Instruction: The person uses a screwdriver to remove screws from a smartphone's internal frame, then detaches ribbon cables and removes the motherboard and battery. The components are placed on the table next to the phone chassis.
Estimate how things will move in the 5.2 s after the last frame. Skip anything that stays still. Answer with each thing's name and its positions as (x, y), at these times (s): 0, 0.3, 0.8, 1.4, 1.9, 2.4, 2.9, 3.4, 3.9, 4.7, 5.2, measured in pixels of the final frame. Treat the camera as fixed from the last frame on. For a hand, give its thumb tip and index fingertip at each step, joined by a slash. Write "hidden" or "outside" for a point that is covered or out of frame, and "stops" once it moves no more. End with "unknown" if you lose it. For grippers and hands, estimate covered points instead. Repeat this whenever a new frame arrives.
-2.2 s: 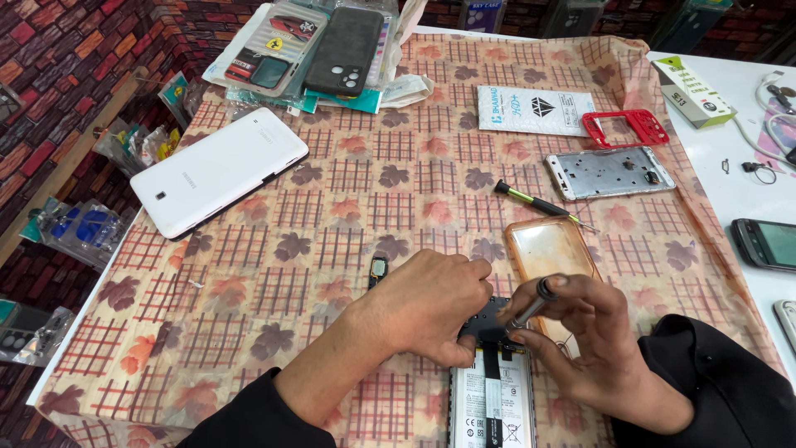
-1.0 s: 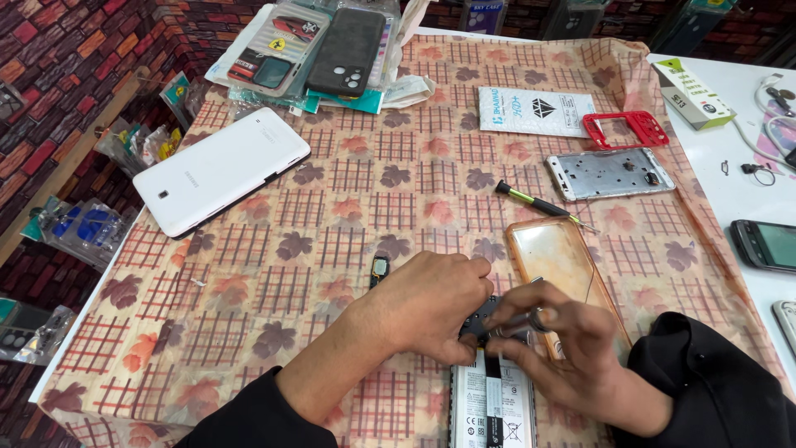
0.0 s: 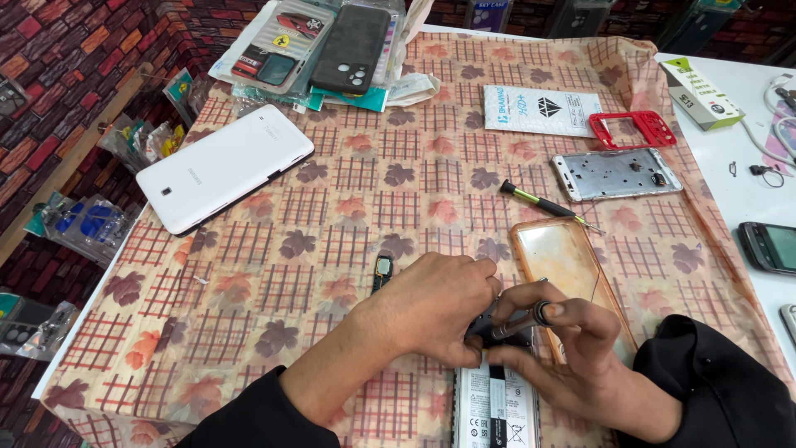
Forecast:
silver precision screwdriver: (516, 324) (523, 323) (534, 288) (531, 306) (529, 297) (537, 297) (526, 304) (534, 303) (526, 302) (504, 257) (498, 260)
left hand: (465, 355)/(473, 305) (467, 353)/(466, 306) (467, 347)/(461, 307) (470, 344)/(460, 305) (470, 351)/(455, 305) (464, 349)/(449, 310) (464, 353)/(449, 312) (470, 343)/(454, 308) (464, 350)/(446, 308) (457, 338)/(436, 304) (439, 317)/(439, 301)
right hand: (502, 346)/(548, 307) (508, 349)/(548, 303) (524, 313)/(572, 264) (513, 332)/(560, 297) (515, 327)/(557, 288) (515, 320)/(571, 284) (526, 320)/(568, 290) (528, 325)/(573, 292) (515, 326)/(563, 288) (495, 280)/(536, 230) (486, 287)/(523, 242)

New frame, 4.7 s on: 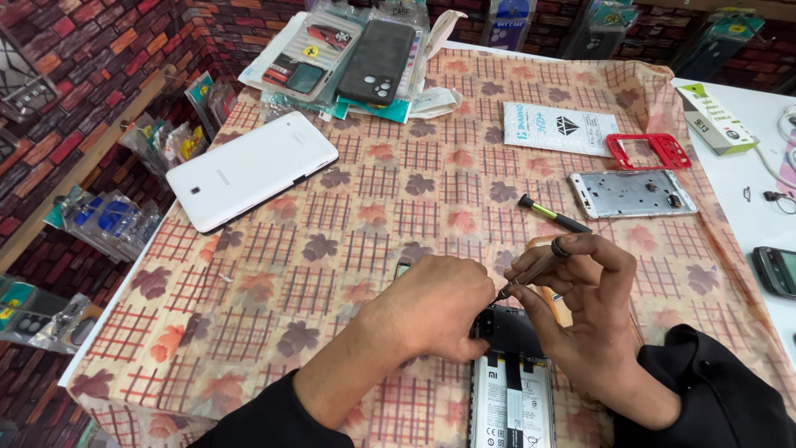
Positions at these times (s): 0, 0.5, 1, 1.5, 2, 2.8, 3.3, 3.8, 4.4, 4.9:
silver precision screwdriver: (530, 270) (523, 273) (512, 270) (514, 271) (520, 274) (518, 274) (574, 261) (541, 293) stops
left hand: (478, 348)/(458, 314) (459, 326)/(460, 311) (459, 307)/(461, 288) (442, 281)/(447, 275) (441, 282)/(448, 276) (477, 337)/(472, 295) (502, 356)/(488, 308) (502, 360)/(490, 309) (504, 362)/(475, 311) (501, 360)/(482, 309)
right hand: (519, 293)/(564, 245) (509, 299)/(551, 257) (506, 299)/(532, 251) (504, 301)/(538, 247) (515, 293)/(546, 253) (516, 300)/(552, 251) (580, 276)/(615, 224) (538, 355)/(525, 305) (537, 367)/(526, 304) (531, 368)/(519, 301)

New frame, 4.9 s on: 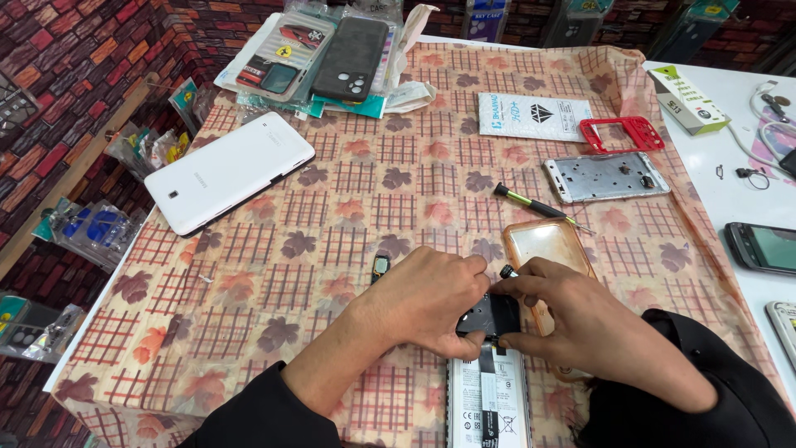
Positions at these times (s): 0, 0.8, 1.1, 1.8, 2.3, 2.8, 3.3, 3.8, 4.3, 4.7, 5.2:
silver precision screwdriver: (510, 274) (613, 306) (619, 242) (596, 262) (598, 266) (573, 262) (533, 279) (549, 284) (544, 286) stops
black motherboard cover plate: (490, 316) (531, 273) (567, 238) (546, 245) (540, 271) (417, 209) (398, 222) stops
left hand: (474, 342)/(455, 294) (500, 308)/(510, 242) (493, 291)/(508, 236) (489, 288)/(502, 241) (507, 273)/(520, 226) (399, 194)/(409, 185) (465, 303)/(466, 283) (479, 295)/(477, 282) (478, 319)/(476, 290) (477, 325)/(475, 291) (474, 336)/(477, 296)
right hand: (503, 348)/(490, 284) (556, 265)/(545, 250) (585, 250)/(585, 224) (573, 269)/(566, 243) (573, 266)/(573, 238) (564, 266)/(547, 253) (529, 308)/(506, 285) (567, 282)/(584, 238) (564, 277)/(574, 245) (565, 274)/(571, 242) (564, 276)/(575, 249)

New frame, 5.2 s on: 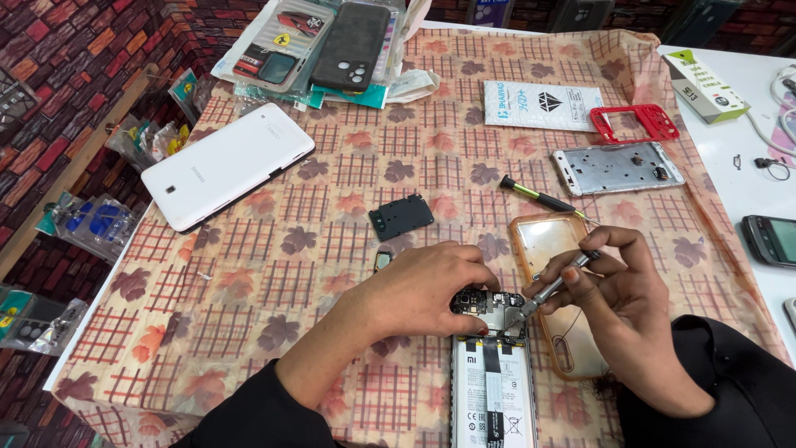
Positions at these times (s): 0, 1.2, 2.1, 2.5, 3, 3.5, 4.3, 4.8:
silver precision screwdriver: (552, 285) (567, 262) (566, 262) (572, 259) (572, 261) (594, 253) (557, 320) (548, 335)
phone motherboard: (493, 312) (493, 312) (490, 320) (489, 319) (491, 320) (492, 304) (415, 224) (415, 224)
left hand: (479, 335)/(483, 292) (479, 338)/(473, 285) (478, 356)/(475, 293) (476, 344)/(470, 293) (477, 341)/(464, 298) (486, 295)/(484, 269) (460, 289)/(474, 285) (463, 382)/(473, 329)
right hand: (574, 272)/(585, 244) (596, 248)/(618, 226) (602, 240)/(614, 218) (606, 237)/(618, 216) (602, 241)/(615, 217) (640, 224)/(644, 203) (529, 333)/(515, 308) (522, 369)/(505, 327)

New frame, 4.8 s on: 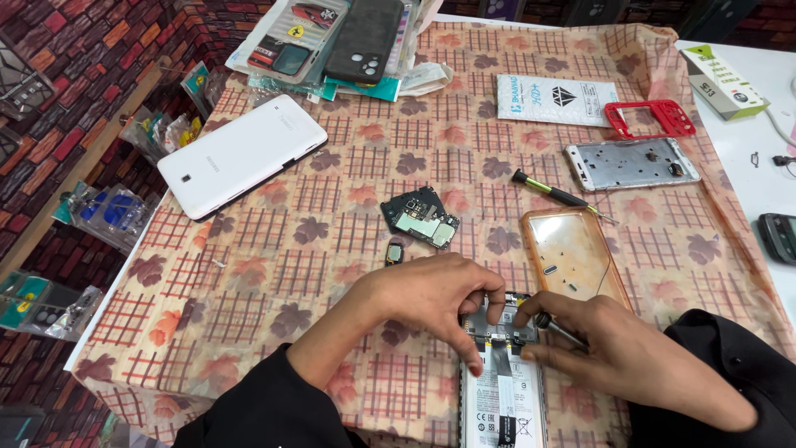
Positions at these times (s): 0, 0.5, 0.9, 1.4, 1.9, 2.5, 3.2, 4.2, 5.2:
silver precision screwdriver: (557, 330) (556, 332) (602, 305) (595, 323) (531, 431) (543, 408) (554, 421) (653, 325) (489, 311)
white phone battery: (502, 396) (502, 396) (517, 344) (475, 226) (423, 216) (427, 217) (419, 215) stops
black-edged smartphone chassis: (502, 380) (502, 380) (502, 380) (502, 380) (499, 375) (495, 339) (499, 335) (488, 323) (495, 351)
left hand: (471, 374)/(482, 322) (513, 307)/(499, 292) (527, 284)/(539, 305) (486, 200)/(486, 182) (435, 179)/(415, 155) (435, 200)/(426, 177) (485, 324)/(460, 299) (498, 423)/(508, 413) (439, 362)/(444, 340)
right hand: (531, 363)/(514, 321) (536, 339)/(527, 326) (575, 311)/(571, 305) (546, 346)/(542, 314) outside/(486, 414) (522, 441)/(492, 389) (541, 419)/(505, 391) (608, 309)/(589, 330) (469, 332)/(456, 307)

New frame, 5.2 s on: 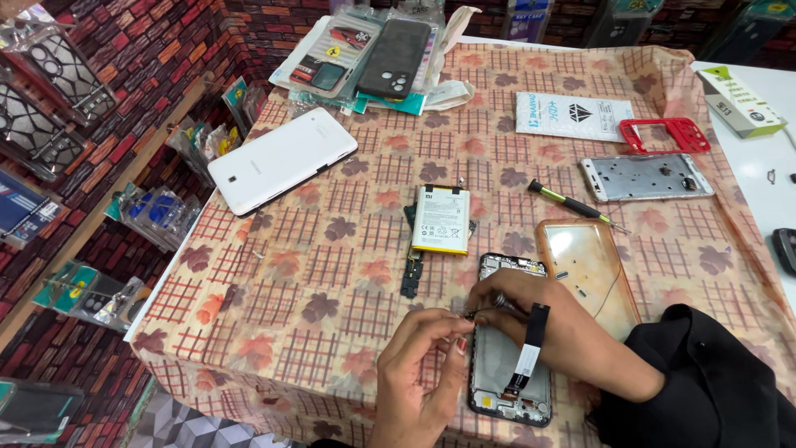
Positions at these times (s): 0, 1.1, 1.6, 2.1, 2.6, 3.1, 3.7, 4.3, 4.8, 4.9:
silver precision screwdriver: (506, 304) (590, 350) (581, 360) (579, 370) (571, 364) (569, 363) (571, 371) (595, 403) stops
left hand: (460, 345)/(465, 325) (538, 424)/(522, 397) (526, 415)/(526, 398) (521, 434)/(514, 424) (519, 421)/(519, 399) (517, 427)/(525, 406) (520, 419)/(517, 401) (525, 425)/(518, 411) stops
right hand: (488, 322)/(476, 299) (553, 390)/(544, 376) (551, 399)/(541, 388) (556, 401)/(536, 387) (544, 395)/(531, 379) (541, 395)/(532, 380) (553, 400)/(543, 393) (596, 424)/(562, 416) (591, 426)/(562, 418) (588, 424)/(564, 417)

